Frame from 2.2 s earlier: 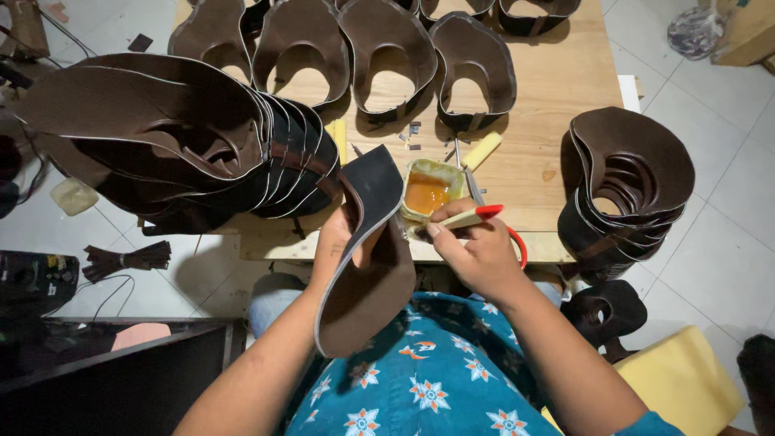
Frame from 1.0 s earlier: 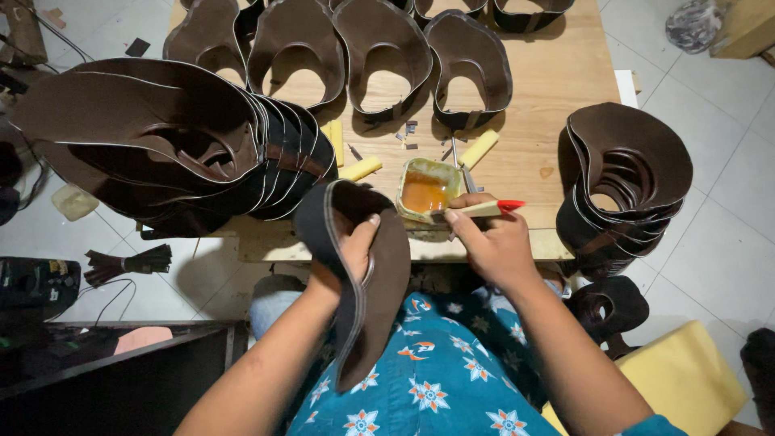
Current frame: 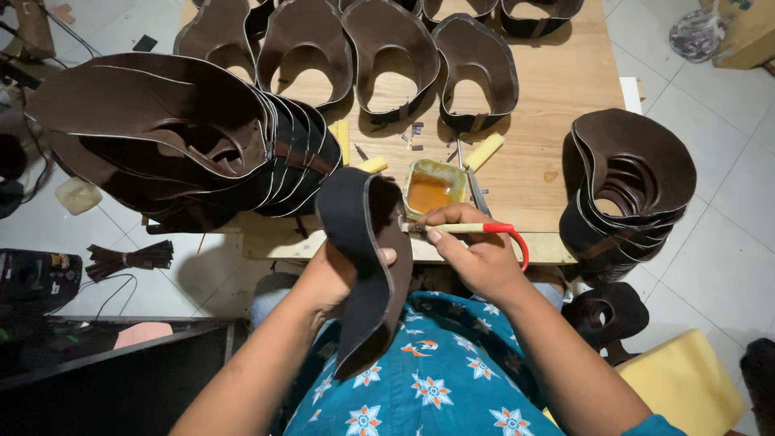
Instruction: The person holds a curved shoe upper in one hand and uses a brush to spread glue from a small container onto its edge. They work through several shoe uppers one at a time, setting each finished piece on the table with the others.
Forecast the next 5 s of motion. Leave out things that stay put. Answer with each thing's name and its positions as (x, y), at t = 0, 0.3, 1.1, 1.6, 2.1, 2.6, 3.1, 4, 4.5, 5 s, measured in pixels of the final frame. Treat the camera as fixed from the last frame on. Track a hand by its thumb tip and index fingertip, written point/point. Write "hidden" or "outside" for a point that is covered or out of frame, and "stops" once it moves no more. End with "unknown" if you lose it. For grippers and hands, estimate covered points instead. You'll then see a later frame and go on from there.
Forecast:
black shoe upper with brown lining: (367, 264) (368, 259) (375, 248) (377, 242) (378, 239) (365, 231) (366, 231) (410, 291) (389, 219) (392, 278)
glue brush with red-tipped handle: (458, 228) (463, 219) (444, 193) (482, 214) (476, 222) (487, 219) (493, 222) (492, 226) (520, 207) (486, 190)
left hand: (393, 255)/(386, 239) (393, 247)/(392, 233) (381, 250)/(385, 236) (392, 224)/(397, 215) (399, 216)/(390, 201) (389, 223)/(384, 198) (392, 226)/(407, 221) (399, 244)/(413, 214) (373, 188)/(364, 142) (397, 213)/(411, 199)
right hand: (437, 237)/(433, 227) (442, 228)/(443, 215) (437, 199)/(448, 190) (460, 219)/(465, 209) (452, 230)/(453, 219) (466, 222)/(467, 213) (466, 227)/(465, 217) (465, 231)/(465, 221) (491, 206)/(489, 192) (463, 199)/(462, 179)

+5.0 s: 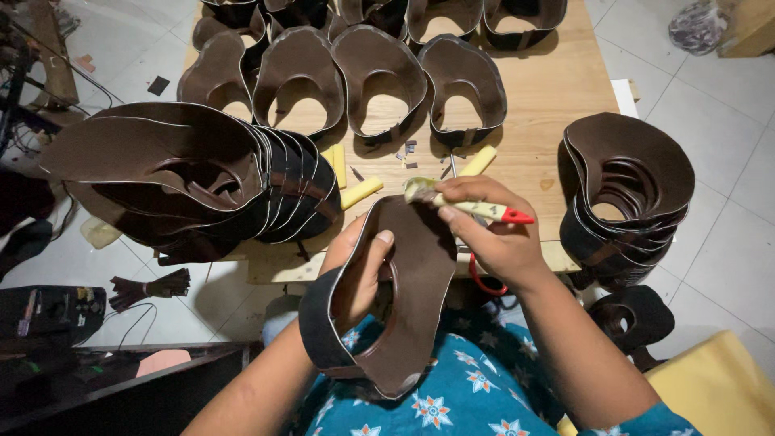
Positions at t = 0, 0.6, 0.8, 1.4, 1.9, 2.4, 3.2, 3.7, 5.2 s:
black shoe upper with brown lining: (387, 297) (385, 299) (385, 275) (368, 286) (381, 297) (380, 306) (375, 301) (371, 299) (360, 272)
glue brush with red-tipped handle: (472, 206) (478, 198) (460, 193) (496, 202) (482, 204) (489, 212) (479, 213) stops
left hand: (388, 234)/(402, 219) (385, 250)/(386, 204) (360, 249)/(348, 192) (369, 238)/(376, 216) (387, 256)/(406, 222) (403, 271)/(413, 235) (394, 263)/(404, 234) (402, 272)/(406, 254) (366, 247)/(362, 224)
right hand: (451, 215)/(448, 197) (459, 204)/(461, 190) (447, 201)/(454, 193) (473, 211)/(477, 201) (458, 211)/(458, 197) (465, 223)/(465, 213) (452, 226)/(453, 215) (457, 219)/(459, 209) (459, 218)/(462, 210)

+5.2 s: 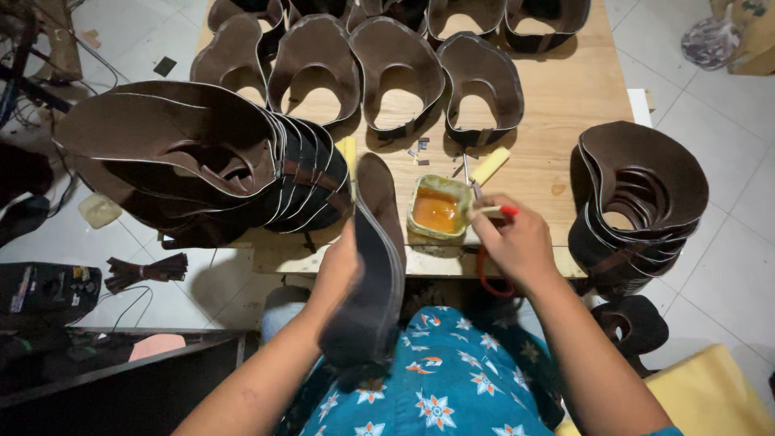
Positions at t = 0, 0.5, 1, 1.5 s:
black shoe upper with brown lining: (369, 266) (374, 256) (383, 237) (378, 210)
glue brush with red-tipped handle: (490, 211) (494, 227) (483, 230) (475, 251)
left hand: (376, 242)/(374, 218) (399, 233)/(404, 202) (407, 214)/(401, 204) (393, 187)/(397, 202)
right hand: (471, 218)/(474, 210) (465, 228)/(464, 221) (460, 241)/(458, 231) (454, 262)/(452, 251)

